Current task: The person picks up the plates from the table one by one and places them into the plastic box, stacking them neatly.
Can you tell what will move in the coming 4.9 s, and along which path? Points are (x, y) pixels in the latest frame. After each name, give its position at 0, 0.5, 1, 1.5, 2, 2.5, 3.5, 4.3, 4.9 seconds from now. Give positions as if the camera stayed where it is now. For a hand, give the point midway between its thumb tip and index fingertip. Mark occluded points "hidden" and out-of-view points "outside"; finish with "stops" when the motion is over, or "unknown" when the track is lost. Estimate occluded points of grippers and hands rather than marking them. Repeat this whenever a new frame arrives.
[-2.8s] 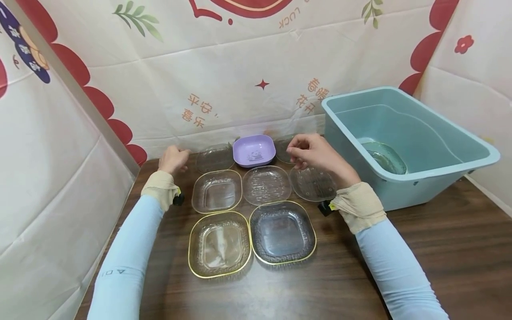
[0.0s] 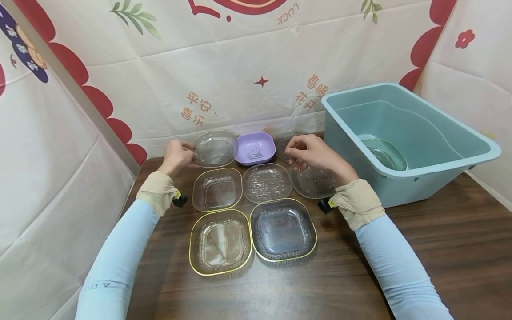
clear textured plate: (216, 148) (237, 152) (253, 159) (265, 164) (274, 163) (275, 161) (278, 154) (287, 142) (296, 129)
left hand: (204, 152) (223, 154) (239, 161) (249, 165) (259, 167) (260, 165) (255, 156) (257, 158) (258, 160)
right hand: (295, 152) (295, 144) (295, 143) (296, 145) (294, 150) (294, 148) (299, 139) (310, 125) (320, 111)

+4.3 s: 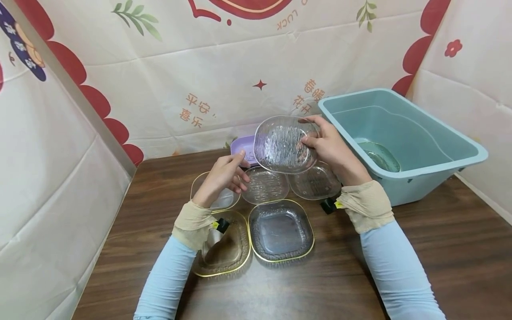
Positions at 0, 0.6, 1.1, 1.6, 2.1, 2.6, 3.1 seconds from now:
clear textured plate: (286, 144) (295, 131) (320, 106) (346, 83) (359, 88) (366, 100) (380, 124)
right hand: (309, 127) (318, 114) (347, 87) (371, 64) (384, 74) (392, 86) (402, 108)

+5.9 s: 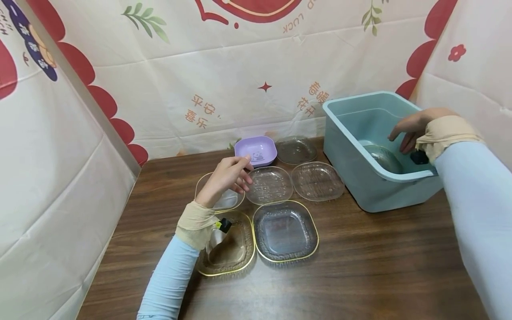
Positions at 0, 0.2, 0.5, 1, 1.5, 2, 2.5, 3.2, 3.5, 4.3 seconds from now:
left hand: (261, 163) (261, 163) (260, 163) (257, 162) (255, 161) (254, 160) (248, 157) (217, 159) (206, 167) (205, 181)

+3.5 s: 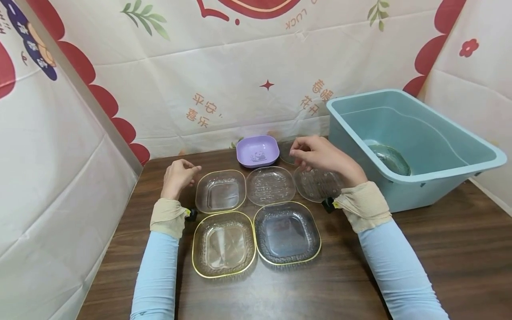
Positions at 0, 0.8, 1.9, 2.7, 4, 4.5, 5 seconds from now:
clear gold-rimmed plate: (221, 191) (221, 191) (221, 190) (215, 176) (234, 168) (246, 169) (257, 175)
left hand: (207, 167) (206, 181) (215, 186) (206, 169) (222, 159) (234, 160) (244, 162)
right hand: (299, 155) (298, 157) (299, 159) (299, 159) (298, 159) (292, 157) (282, 164)

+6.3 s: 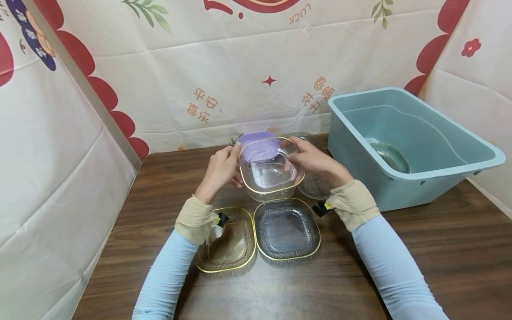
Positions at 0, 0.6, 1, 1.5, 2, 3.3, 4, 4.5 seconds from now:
clear gold-rimmed plate: (271, 165) (283, 151) (289, 147) (298, 136) (332, 111) (392, 122) (390, 148) (386, 151)
right hand: (293, 152) (306, 139) (312, 136) (323, 123) (358, 96) (414, 113) (401, 138) (399, 142)

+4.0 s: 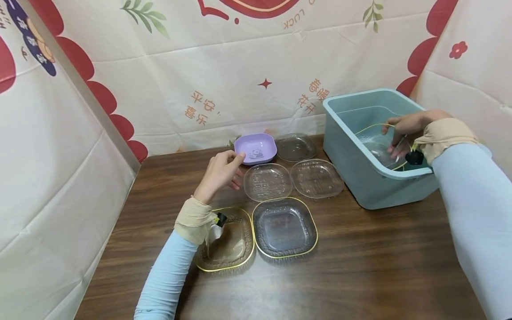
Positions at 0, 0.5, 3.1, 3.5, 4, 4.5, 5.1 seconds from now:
right hand: (394, 138) (391, 141) (400, 118) (407, 97) (365, 97) (324, 124) (305, 146)

